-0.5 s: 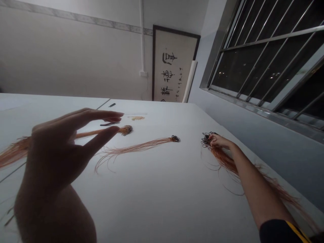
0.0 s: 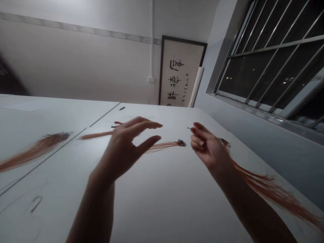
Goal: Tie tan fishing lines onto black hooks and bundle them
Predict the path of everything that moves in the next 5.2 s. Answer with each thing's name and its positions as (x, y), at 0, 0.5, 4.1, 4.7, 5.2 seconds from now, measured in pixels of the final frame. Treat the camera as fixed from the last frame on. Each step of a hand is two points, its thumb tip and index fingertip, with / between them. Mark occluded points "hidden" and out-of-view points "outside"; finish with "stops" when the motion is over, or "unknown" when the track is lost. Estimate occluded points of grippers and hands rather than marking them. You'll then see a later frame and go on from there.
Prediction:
black hook with tan line: (191, 129) (152, 142) (155, 180) (159, 154) (158, 155)
left hand: (159, 139)/(161, 128) (149, 142)/(151, 140) (150, 164)/(157, 152) (159, 152)/(158, 151) (155, 146)/(154, 150)
right hand: (194, 128)/(196, 124) (155, 139)/(157, 136) (165, 183)/(167, 190) (163, 157)/(164, 166) (164, 155)/(158, 160)

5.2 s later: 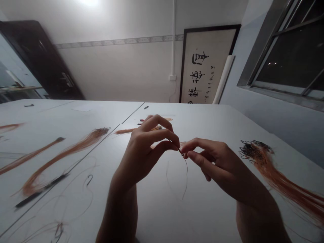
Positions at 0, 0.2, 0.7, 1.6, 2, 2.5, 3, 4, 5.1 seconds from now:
black hook with tan line: (182, 153) (180, 152) (182, 148) (178, 149) (180, 150) (181, 150) (181, 147) (182, 150) (183, 150)
left hand: (179, 143)/(177, 147) (180, 143)/(178, 149) (181, 146)/(180, 144) (181, 148)/(181, 141) (178, 140)/(177, 147) (177, 138)/(175, 147) (177, 136)/(179, 144) (179, 133)/(180, 147) (183, 135)/(180, 146)
right hand: (188, 154)/(181, 158) (180, 154)/(176, 157) (179, 151)/(179, 155) (181, 153)/(181, 159) (179, 154)/(180, 158) (182, 150)/(176, 153) (181, 149)/(179, 156) (182, 152)/(183, 157) (181, 155)/(184, 160)

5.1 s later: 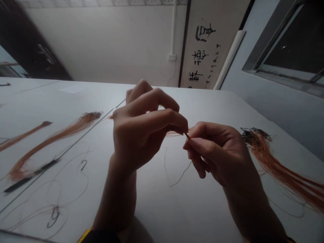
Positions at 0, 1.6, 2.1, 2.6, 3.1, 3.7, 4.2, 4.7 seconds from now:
black hook with tan line: (188, 137) (178, 128) (177, 127) (178, 130) (177, 133) stops
left hand: (188, 118)/(184, 132) (174, 112)/(174, 122) (174, 110)/(173, 121) (176, 113)/(174, 123) (175, 112)/(175, 129) (184, 115)/(176, 128) (176, 112)/(174, 127) (192, 123)/(178, 131)

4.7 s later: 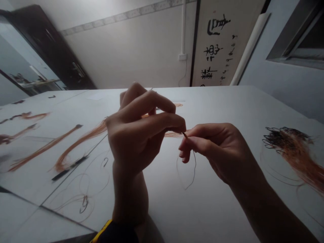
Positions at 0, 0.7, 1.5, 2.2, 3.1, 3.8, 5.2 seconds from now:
black hook with tan line: (186, 136) (186, 138) (186, 139) (186, 139) (186, 138) (186, 140) (198, 140)
left hand: (199, 124)/(185, 132) (201, 129)/(186, 131) (207, 138)/(186, 137) (204, 132)/(185, 135) (193, 122)/(185, 134) (197, 127)/(185, 137) (193, 128)/(196, 132)
right hand: (185, 142)/(182, 147) (183, 145)/(182, 148) (183, 145)/(184, 155) (182, 143)/(182, 152) (184, 143)/(183, 155) (183, 144)/(184, 156) (196, 140)/(199, 133)

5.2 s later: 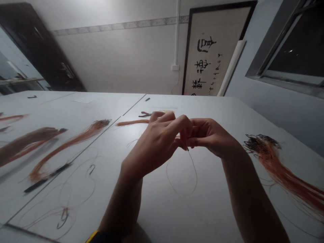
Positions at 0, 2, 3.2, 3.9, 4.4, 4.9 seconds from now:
black hook with tan line: (186, 145) (207, 124) hidden hidden hidden hidden
black hook with tan line: hidden hidden hidden hidden (246, 137) (266, 117)
left hand: (183, 134)/(185, 138) (166, 124)/(163, 119) (173, 130)/(171, 125) (169, 132)/(167, 129) (169, 131)/(167, 128) (166, 124)/(164, 122)
right hand: (185, 145)/(188, 139) (208, 119)/(207, 119) (216, 117)/(215, 118) unknown

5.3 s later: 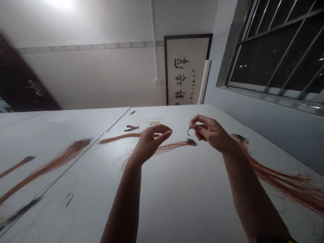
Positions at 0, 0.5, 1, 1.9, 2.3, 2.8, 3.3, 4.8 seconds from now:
black hook with tan line: (190, 128) (165, 137) (156, 142) (157, 141) (158, 141) (160, 142) stops
left hand: (168, 131)/(169, 132) (169, 142)/(165, 144) (157, 130)/(155, 136) (157, 128)/(157, 132) (158, 128)/(158, 132) (159, 129)/(160, 133) (159, 129)/(162, 133) (161, 132)/(161, 134)
right hand: (192, 125)/(192, 128) (166, 133)/(165, 137) (154, 151)/(151, 155) (157, 146)/(150, 152) (159, 148)/(152, 154) (162, 151)/(155, 156) (163, 152)/(156, 157) (163, 151)/(158, 159)

